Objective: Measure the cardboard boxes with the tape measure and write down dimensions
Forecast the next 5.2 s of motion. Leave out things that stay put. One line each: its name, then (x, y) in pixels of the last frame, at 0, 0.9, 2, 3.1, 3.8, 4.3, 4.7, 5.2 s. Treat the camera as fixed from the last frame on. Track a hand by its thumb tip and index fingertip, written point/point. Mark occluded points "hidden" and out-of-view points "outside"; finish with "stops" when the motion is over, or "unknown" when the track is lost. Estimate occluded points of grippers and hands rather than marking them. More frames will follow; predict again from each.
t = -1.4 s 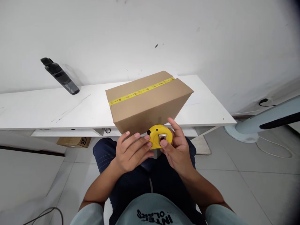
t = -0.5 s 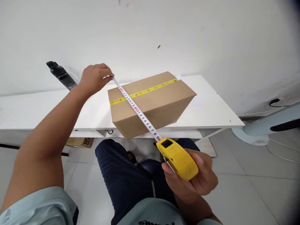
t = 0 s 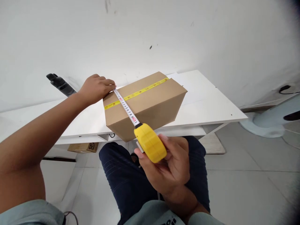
yellow tape measure: (150, 142) (147, 126) (148, 124) (147, 130) (153, 167) (160, 153) (181, 134) (158, 97)
left hand: (112, 87)/(117, 90) (128, 97)/(122, 95) (132, 96)/(127, 92) (113, 94)/(104, 84) (153, 160)/(151, 166) (165, 146)/(155, 139) (193, 123)/(197, 122) (164, 87)/(168, 85)
right hand: (139, 148)/(161, 133) (134, 138)/(145, 126) (146, 136)/(139, 135) (144, 139)/(155, 123) (154, 176)/(153, 164) (156, 161)/(161, 151) (214, 95)/(216, 82) (184, 88)/(181, 85)

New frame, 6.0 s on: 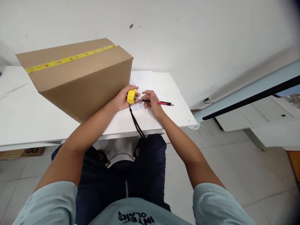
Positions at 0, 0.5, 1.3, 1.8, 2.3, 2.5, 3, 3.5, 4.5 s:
red and black pen: (159, 103) (153, 103) (153, 102) (154, 103) (154, 102) (154, 102) (153, 102) (151, 104) (142, 89)
left hand: (137, 85)/(138, 89) (137, 86)/(137, 90) (138, 86)/(137, 91) (138, 86)/(137, 91) (138, 86)/(137, 90) (138, 86)/(137, 90) (138, 86)/(137, 90) (139, 87)/(139, 90) (135, 88)/(132, 86)
right hand: (152, 91)/(143, 99) (140, 100)/(143, 108) (142, 101)/(143, 108) (143, 101)/(144, 108) (144, 100)/(144, 107) (144, 100)/(146, 107) (144, 99)/(147, 107) (143, 99)/(147, 107) (152, 99)/(156, 89)

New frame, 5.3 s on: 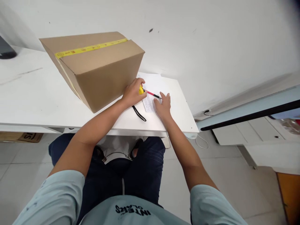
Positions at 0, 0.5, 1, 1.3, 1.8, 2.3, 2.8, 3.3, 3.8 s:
cardboard box with yellow tape: (95, 67) (95, 67) (95, 67) (103, 81) (95, 92) (116, 107) (127, 96) stops
yellow tape measure: (141, 89) (172, 132) (146, 179) (143, 165) (155, 158) (164, 142) (155, 140) (205, 108) (190, 103)
red and black pen: (152, 94) (154, 102) stops
left hand: (144, 93)/(145, 85) (178, 135)/(174, 116) (134, 188)/(136, 161) (92, 96)/(67, 67) (56, 98)/(58, 72) (92, 119)/(96, 97) (109, 144)/(125, 144) (32, 69)/(35, 65) (52, 83)/(49, 70)

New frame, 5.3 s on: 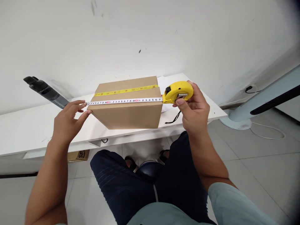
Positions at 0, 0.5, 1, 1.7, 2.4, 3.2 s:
yellow tape measure: (178, 92) (179, 94) (177, 92) (197, 102) (190, 137) (171, 145)
left hand: (90, 111)/(87, 105) (89, 111)/(84, 110) (85, 111)/(81, 108) (81, 128)/(70, 126) (173, 131)/(171, 112) (103, 132)/(95, 112)
right hand: (176, 102)/(185, 82) (176, 101)/(184, 83) (176, 100)/(183, 84) (197, 110)/(198, 94) (192, 133)/(175, 135) (173, 142)/(158, 142)

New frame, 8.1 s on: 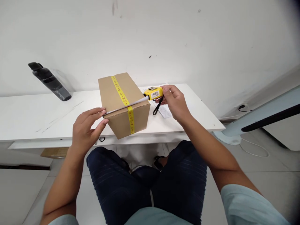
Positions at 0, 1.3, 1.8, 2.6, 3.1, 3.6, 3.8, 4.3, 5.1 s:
cardboard box with yellow tape: (123, 105) (123, 105) (123, 105) (123, 105) (123, 105) (115, 98) (121, 105) (132, 109) (132, 109)
yellow tape measure: (154, 93) (160, 94) (161, 94) (168, 140) (145, 145) (142, 149) (140, 152) (147, 145) (171, 120)
left hand: (106, 120)/(106, 114) (107, 121)/(106, 116) (107, 121)/(105, 116) (151, 151)/(150, 150) (116, 124)/(95, 108) (109, 129)/(101, 123) (97, 132)/(95, 128) (131, 155)/(118, 145) (105, 149)/(103, 148)
right hand: (162, 87)/(158, 89) (162, 100)/(163, 86) (163, 101)/(163, 87) (169, 145)/(171, 126) (147, 149)/(146, 124) (145, 155)/(147, 121) (143, 157)/(150, 117) (152, 147)/(153, 112) (168, 126)/(173, 109)

